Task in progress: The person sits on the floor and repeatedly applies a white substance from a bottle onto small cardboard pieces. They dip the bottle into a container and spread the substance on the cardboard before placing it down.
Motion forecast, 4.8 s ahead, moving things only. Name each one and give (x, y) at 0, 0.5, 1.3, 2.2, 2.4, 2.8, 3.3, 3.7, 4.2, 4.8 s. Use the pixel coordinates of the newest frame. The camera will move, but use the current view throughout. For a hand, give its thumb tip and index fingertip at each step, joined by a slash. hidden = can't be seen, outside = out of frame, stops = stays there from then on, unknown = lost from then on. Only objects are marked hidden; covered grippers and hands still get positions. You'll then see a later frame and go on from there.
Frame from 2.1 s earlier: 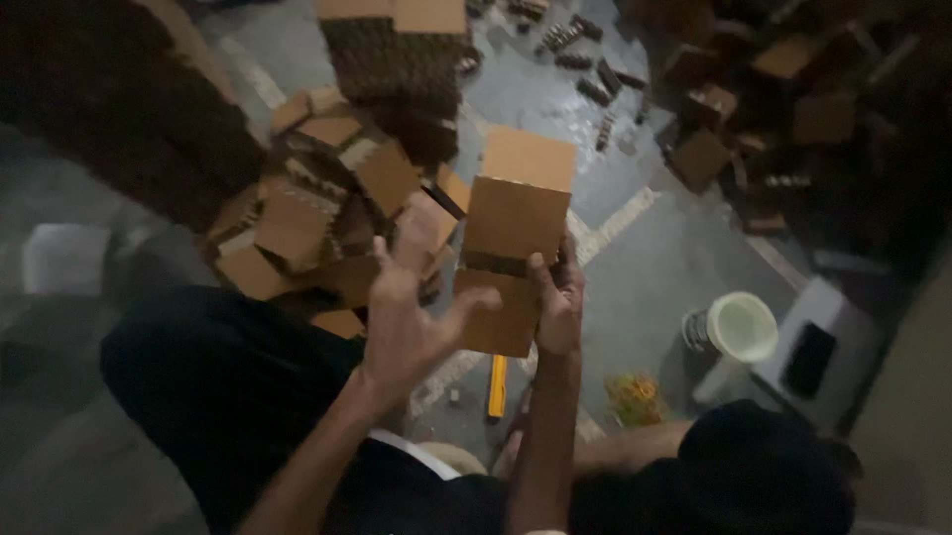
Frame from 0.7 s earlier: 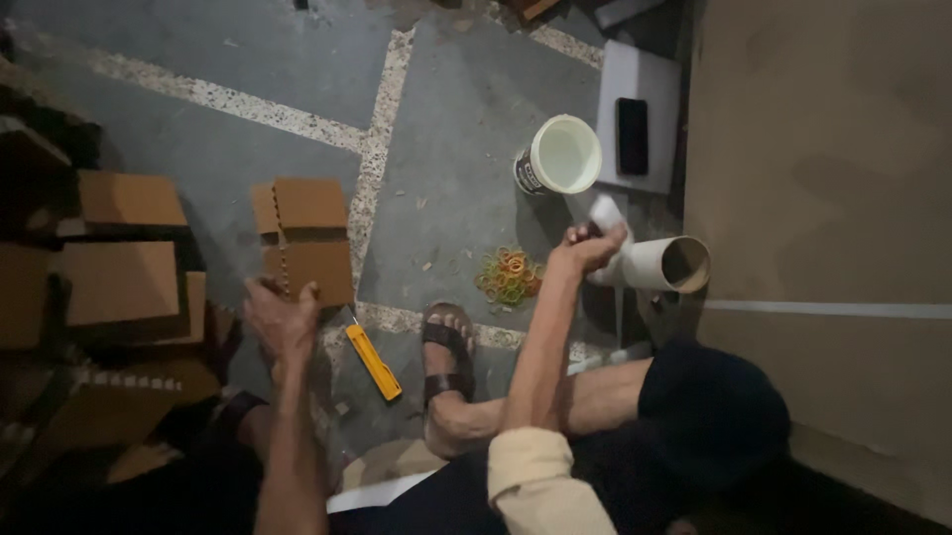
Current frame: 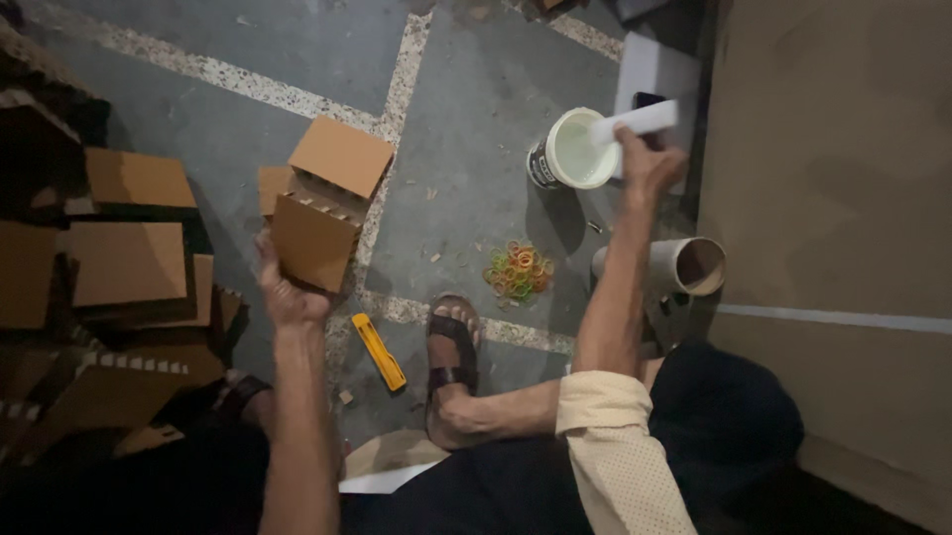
white foam applicator block: (635, 122) (617, 140) (572, 173) (372, 213) (382, 219) (425, 281) (427, 310) (389, 318) (380, 236) (409, 225)
hinged honeycomb cardboard piece: (327, 202) (314, 198) (283, 238) (268, 313) (279, 316) (267, 315) (220, 337) (275, 317) (303, 304) (319, 286)
left hand: (256, 241)/(283, 217) (281, 227)/(296, 199) (341, 247)/(336, 232) (358, 272)/(362, 250) (359, 277)/(361, 249) (349, 273)/(352, 257) (348, 260)/(349, 232) (374, 265)/(373, 238) (389, 267)/(388, 245) (390, 264)/(389, 241)
right hand: (619, 128)/(633, 128) (611, 141)/(619, 146) (580, 174)/(577, 159) (404, 184)/(422, 166) (409, 199)/(430, 184) (437, 266)/(454, 257) (441, 287)/(460, 270) (408, 286)/(434, 269) (406, 213)/(424, 197) (423, 211)/(442, 197)

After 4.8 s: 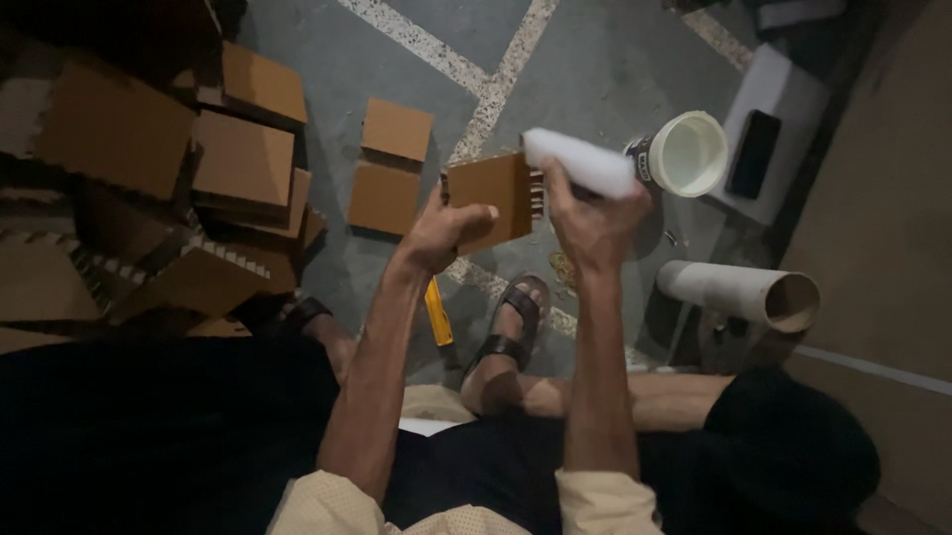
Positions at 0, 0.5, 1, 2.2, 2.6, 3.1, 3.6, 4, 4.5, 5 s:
white foam applicator block: (580, 162) (605, 262) (720, 146) (690, 182) (744, 176) (582, 207) (592, 160) (621, 238) (573, 224) (583, 141)
hinged honeycomb cardboard piece: (494, 196) (518, 153) (555, 136) stops
hinged honeycomb cardboard piece: (390, 165) (390, 165) (386, 170) (455, 155) (482, 143) (495, 158) (490, 184) (487, 142) (499, 161) (499, 187)
left hand: (490, 212)/(491, 190) (493, 153)/(457, 132) (402, 218)/(346, 190) (384, 148)/(398, 139) (444, 174)/(450, 154) (475, 197)/(485, 157) (481, 212)/(491, 167) (460, 177)/(468, 145) (495, 179)/(508, 168) (504, 197)/(502, 194)
right hand: (552, 163)/(571, 155) (577, 261)/(607, 261) (705, 153)/(726, 153) (695, 184)/(697, 188) (746, 180)/(733, 172) (552, 205)/(570, 195) (564, 164)/(606, 153) (589, 239)/(609, 231) (541, 216)/(565, 211) (553, 141)/(586, 139)

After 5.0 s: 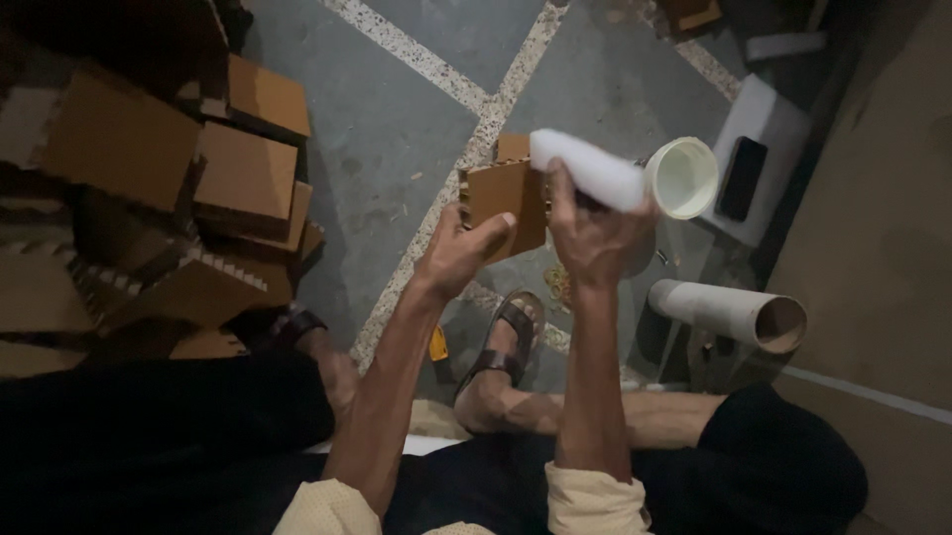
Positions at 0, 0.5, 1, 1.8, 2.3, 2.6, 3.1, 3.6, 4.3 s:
white foam applicator block: (588, 168) (592, 209) (568, 234) (580, 273) (573, 269) (642, 253) (706, 182) (753, 170) (718, 190)
hinged honeycomb cardboard piece: (503, 208) (503, 185) (491, 189) (405, 83) stops
hinged honeycomb cardboard piece: (245, 174) (245, 174) (245, 174) (245, 174) (245, 174) (236, 159) (247, 173) (323, 95) (464, 149)
left hand: (509, 219)/(505, 215) (502, 201)/(515, 188) (487, 197)/(497, 196) (342, 156)/(324, 156) (257, 166)/(285, 158) (250, 167)/(270, 158) (250, 172)/(267, 173) (378, 178)/(387, 162) (436, 186)/(444, 173)
right hand: (559, 166)/(590, 165) (565, 233)/(577, 225) (541, 237)/(556, 230) (558, 274)/(579, 266) (548, 272)/(572, 262) (618, 254)/(639, 252) (698, 189)/(714, 188) (753, 163)/(747, 173) (717, 193)/(708, 201)

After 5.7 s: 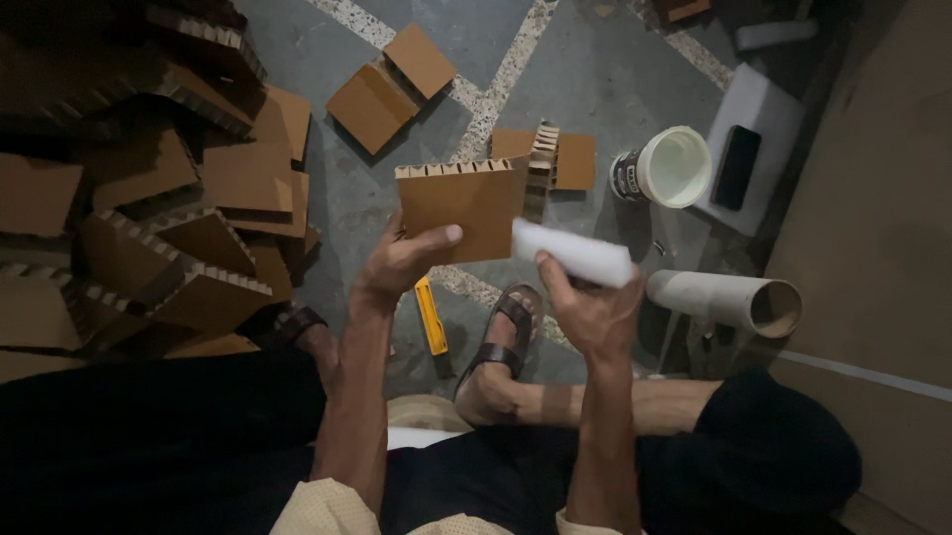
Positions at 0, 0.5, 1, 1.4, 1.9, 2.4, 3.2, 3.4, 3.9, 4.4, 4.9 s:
white foam applicator block: (573, 253) (584, 169) (576, 265) (574, 269) (579, 214) (575, 225) (569, 265) (554, 318) (536, 313) (516, 300) (504, 298)
hinged honeycomb cardboard piece: (472, 207) (465, 206) (471, 201) (478, 190) (496, 198) (492, 199) (490, 199) (483, 195) (519, 85) stops
left hand: (452, 233)/(460, 200) (447, 230)/(462, 196) (442, 217)/(458, 183) (477, 208)/(482, 193) (498, 219)/(485, 214) (497, 217)/(498, 215) (489, 213)/(491, 209) (478, 205)/(473, 193) (413, 121)/(392, 121) (286, 188)/(291, 170) (264, 201)/(261, 201)
right hand: (541, 259)/(554, 250) (551, 181)/(572, 168) (549, 270)/(564, 259) (536, 268)/(568, 263) (550, 206)/(575, 199) (546, 227)/(565, 213) (543, 269)/(557, 260) (530, 321)/(543, 316) (514, 310)/(529, 304) (494, 304)/(512, 296) (486, 304)/(499, 295)

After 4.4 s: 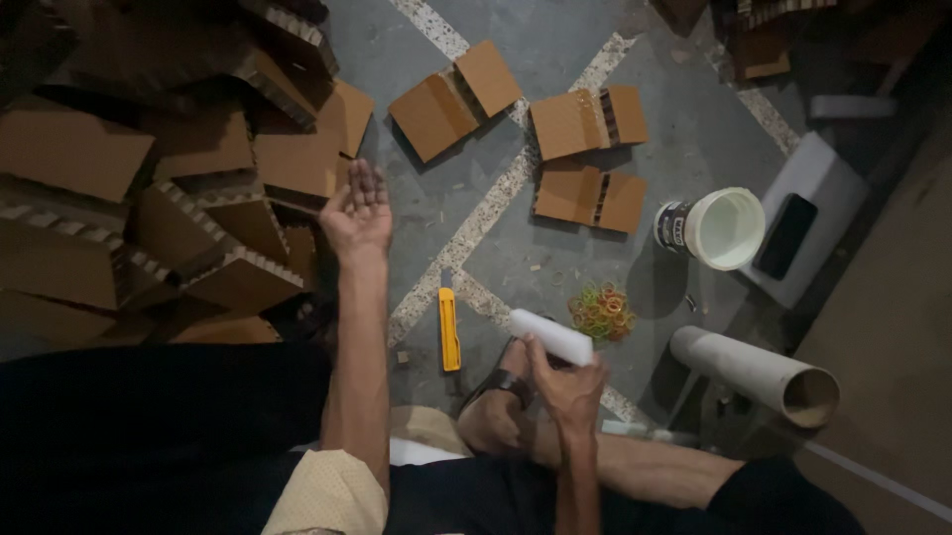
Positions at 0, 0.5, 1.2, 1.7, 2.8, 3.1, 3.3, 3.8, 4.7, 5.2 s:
white foam applicator block: (552, 337) (541, 334) (548, 327) (583, 324) (800, 226) (808, 231) (763, 236) (684, 272) (626, 243) (598, 311)
hinged honeycomb cardboard piece: (295, 163) (295, 163) (360, 191) (419, 224) (444, 218) (442, 212) (465, 206) (498, 221) (518, 271) (511, 257)
hinged honeycomb cardboard piece: (308, 210) (322, 218) (347, 233) (370, 230) (410, 228) stops
left hand: (346, 184)/(353, 168) (325, 194)/(320, 193) (382, 215)/(363, 219) (425, 242)/(351, 232) (446, 259)/(402, 248) (429, 238)/(412, 231) (417, 218)/(413, 199) (465, 224)/(454, 198) (499, 280)/(511, 256) (483, 269)/(498, 258)
right hand: (530, 337)/(547, 332) (522, 337)/(535, 329) (531, 330)/(547, 324) (562, 322)/(576, 324) (783, 229)/(799, 236) (804, 228)/(798, 239) (763, 232)/(763, 239) (675, 284)/(690, 262) (597, 236)/(615, 233) (572, 312)/(588, 306)

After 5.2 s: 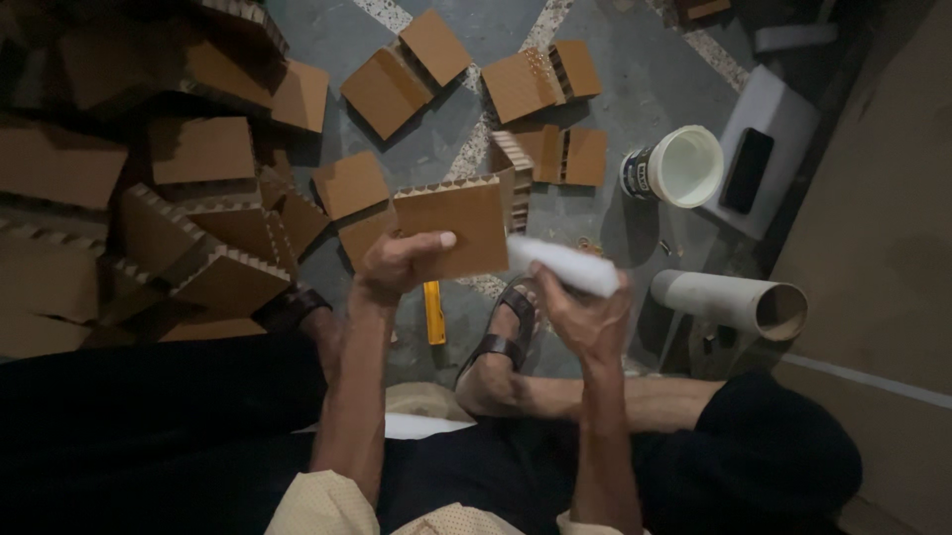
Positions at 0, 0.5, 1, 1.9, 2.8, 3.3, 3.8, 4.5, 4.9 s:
white foam applicator block: (562, 265) (580, 289) (562, 257) (568, 288) (565, 317) (544, 305) (584, 281) (704, 167) (748, 150)
hinged honeycomb cardboard piece: (463, 220) (467, 207) (487, 212) (487, 213) (461, 204) (478, 20) stops
hinged honeycomb cardboard piece: (359, 210) (359, 210) (359, 210) (359, 210) (359, 210) (359, 210) (359, 210) (378, 206) (412, 167)
left hand: (443, 238)/(457, 225) (461, 214)/(462, 184) (492, 227)/(491, 209) (484, 224)/(461, 201) (466, 195)/(462, 188) (436, 140)/(402, 122) (370, 224)/(305, 206) (374, 229)/(325, 219) (359, 203)/(344, 175)
right hand: (536, 269)/(552, 261) (544, 284)/(575, 267) (535, 246)/(558, 240) (536, 288)/(550, 279) (540, 319)/(553, 313) (520, 305)/(535, 299) (558, 279)/(580, 274) (691, 170)/(712, 172) (742, 151)/(748, 160)

